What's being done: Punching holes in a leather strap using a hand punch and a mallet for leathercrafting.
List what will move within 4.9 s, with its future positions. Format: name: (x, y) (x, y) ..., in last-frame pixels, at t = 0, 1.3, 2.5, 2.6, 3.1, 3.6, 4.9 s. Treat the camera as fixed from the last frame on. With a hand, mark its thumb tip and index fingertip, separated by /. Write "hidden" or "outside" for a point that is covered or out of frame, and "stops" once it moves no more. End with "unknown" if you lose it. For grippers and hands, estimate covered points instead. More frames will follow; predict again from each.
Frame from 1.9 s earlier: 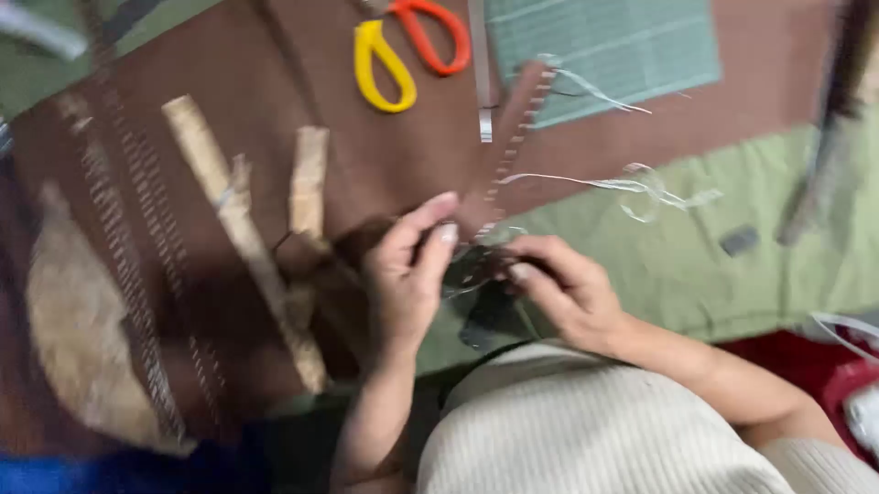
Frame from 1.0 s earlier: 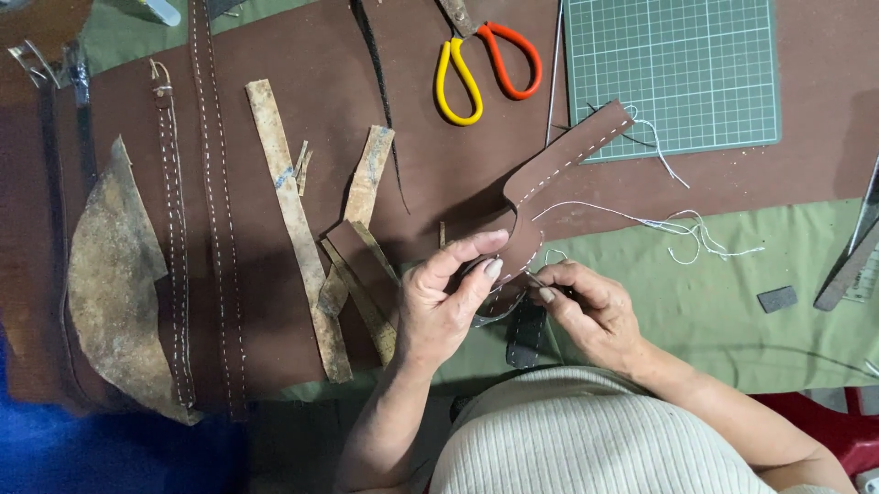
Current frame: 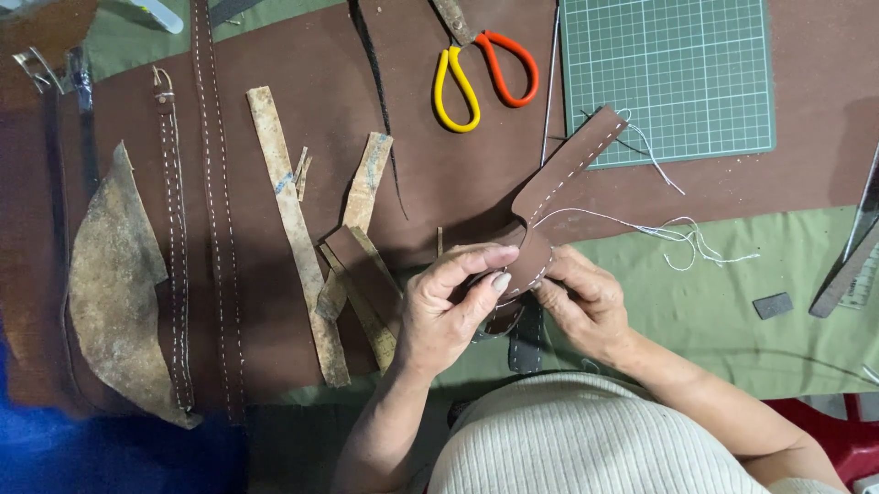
brown leather strap with white stitching and loose threads: (527, 258) (543, 245) (564, 235) (563, 235) (566, 236) (566, 236) (601, 251)
left hand: (506, 277)/(511, 255) (524, 262)/(527, 239) (529, 261)/(531, 255) (528, 263)/(530, 257) (531, 268)/(534, 264) (530, 265)/(535, 263) (530, 279)/(534, 295)
right hand: (532, 278)/(525, 276) (588, 244)/(564, 233) (558, 252)/(553, 251) (557, 252)/(554, 250) (556, 257)/(556, 253) (555, 255)/(554, 253) (556, 282)/(563, 268)

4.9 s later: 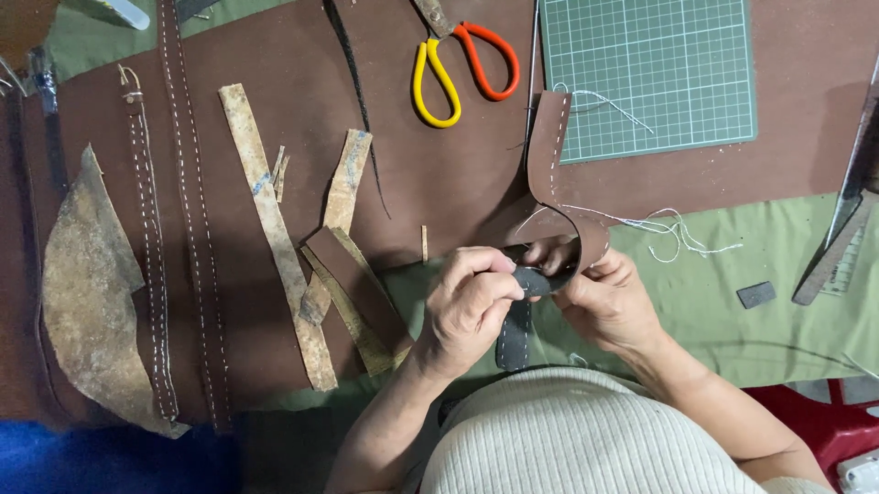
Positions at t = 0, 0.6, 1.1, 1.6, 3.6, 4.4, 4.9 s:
brown leather strap with white stitching and loose threads: (584, 247) (584, 247) (561, 240) (539, 237) (393, 189) (533, 202) (634, 192)
awl with pale wooden handle: hidden hidden hidden hidden (813, 254) (592, 258) (857, 187)
left hand: (514, 277)/(518, 294) (512, 273)/(512, 295) (517, 278)/(516, 254) (502, 266)/(505, 241) (371, 212)/(366, 179) (459, 261)/(470, 234) (442, 272)/(445, 263)
right hand: (540, 279)/(547, 265) (539, 292)/(549, 272) (536, 272)/(542, 250) (559, 249)/(559, 240) (823, 174)/(822, 148) (635, 138)/(626, 145) outside

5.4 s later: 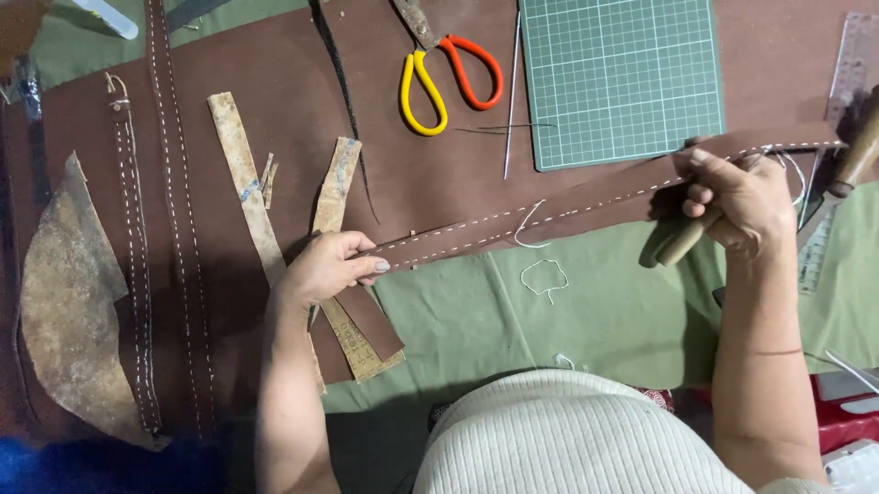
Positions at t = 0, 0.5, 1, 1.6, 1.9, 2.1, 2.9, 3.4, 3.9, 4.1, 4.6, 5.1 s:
brown leather strap with white stitching and loose threads: (566, 209) (553, 218) (549, 209) (542, 205) (542, 205) (542, 205) (542, 207) (540, 211) (534, 213) (532, 212) (545, 208) (545, 208)
awl with pale wooden handle: (689, 233) (621, 239) (585, 270) (590, 259) hidden hidden hidden hidden hidden hidden hidden (592, 301)
left hand: (387, 264)/(381, 268) (426, 217)/(420, 202) (481, 237)/(476, 216) (476, 238)/(472, 221) (475, 237)/(472, 221) (473, 237)/(472, 222) (453, 232)/(446, 217) (400, 255)/(399, 245) (373, 242)/(366, 226) (404, 230)/(396, 215) (543, 261)/(537, 232) (521, 239)/(523, 243)
right hand: (693, 150)/(710, 168) (590, 234)/(591, 225) (530, 252)/(531, 242) (534, 254)/(527, 243) (548, 242)/(548, 231) (582, 176)/(583, 165) (569, 236)/(559, 203) (563, 244)/(558, 206) (555, 252)/(550, 208) (564, 261)/(557, 210) (567, 280)/(560, 269) (576, 279)/(561, 255)

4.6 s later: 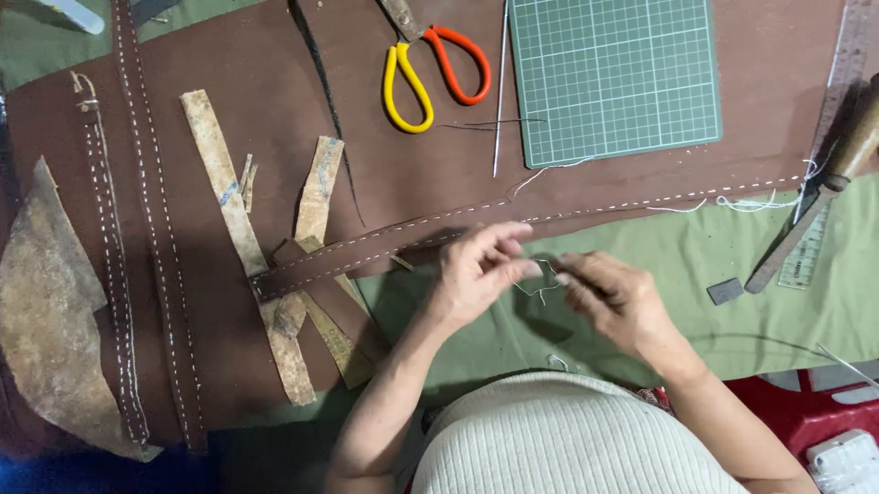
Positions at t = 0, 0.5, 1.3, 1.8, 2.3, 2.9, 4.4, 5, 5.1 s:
brown leather strap with white stitching and loose threads: (533, 209) (533, 209) (555, 198) (553, 204) (542, 207) (531, 220) stops
awl with pale wooden handle: hidden (583, 303) (661, 286) (655, 278) (637, 201) (615, 183) (621, 167) (609, 169) (608, 169)
left hand: (532, 264)/(526, 234) (510, 240)/(512, 243) (550, 222)/(555, 212) (554, 227)/(556, 221) (520, 222)/(512, 200) (521, 223)/(510, 200) (506, 218)/(507, 206) stops
right hand: (557, 282)/(549, 271) (566, 282)/(550, 257) (610, 276)/(621, 248) (604, 264)/(615, 239) (603, 197)/(595, 193) (571, 182)/(568, 187) (573, 171)/(570, 181) (560, 175)/(561, 186) (560, 175)/(561, 185)

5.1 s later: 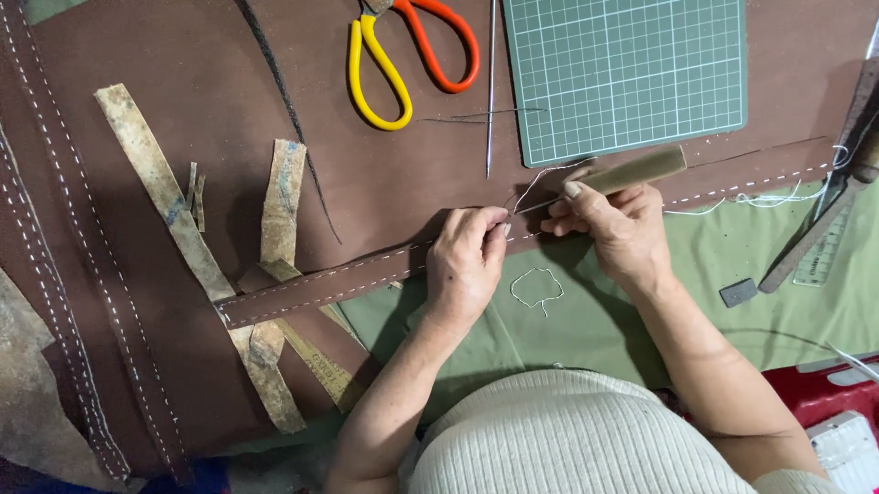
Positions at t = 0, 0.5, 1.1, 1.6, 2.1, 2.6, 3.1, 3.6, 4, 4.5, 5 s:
awl with pale wooden handle: (621, 177) (619, 177) (618, 179) (561, 219) (533, 207) (522, 219) (531, 222) (519, 199) (522, 215) (515, 214) (527, 211)
metal file with thick brown wooden handle: (861, 173) (861, 173) (861, 173) (861, 173) (878, 157) outside (714, 291) (703, 243) (676, 297) (567, 304) (621, 330)
left hand: (501, 227)/(502, 215) (501, 226)/(501, 216) (501, 227)/(501, 215) (568, 238)/(556, 181) (541, 219)/(541, 200) (535, 228)/(536, 214) (539, 234)/(544, 207) (533, 211)/(534, 195) (540, 236)/(543, 198) stops
right hand: (565, 184)/(565, 194) (562, 185)/(563, 195) (556, 189)/(558, 192) (533, 232)/(533, 212) (870, 115)/outside (864, 156)/outside (672, 312)/(728, 238) (644, 259)/(682, 196) (636, 298)/(650, 248) (538, 331)/(532, 287) (595, 361)/(565, 300)

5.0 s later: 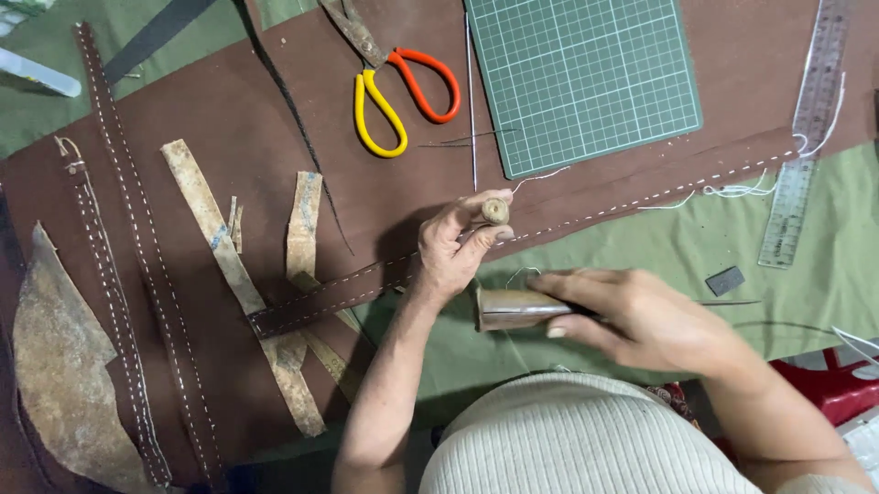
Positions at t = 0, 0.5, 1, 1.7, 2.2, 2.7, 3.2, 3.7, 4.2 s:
awl with pale wooden handle: (494, 211) (487, 198) (478, 219) (464, 205) (450, 209) (437, 207) (453, 209) stops
metal file with thick brown wooden handle: (584, 306) (566, 258) (547, 301) (543, 289) stops
left hand: (507, 228)/(503, 203) (490, 230)/(486, 216) (505, 236)/(492, 208) (483, 217)/(474, 182) (478, 219)/(457, 198) (461, 214)/(450, 185) (474, 218)/(469, 205) stops
right hand: (553, 327)/(527, 279) (529, 277)/(517, 209) (523, 322)/(516, 284) (512, 315)/(513, 287) stops

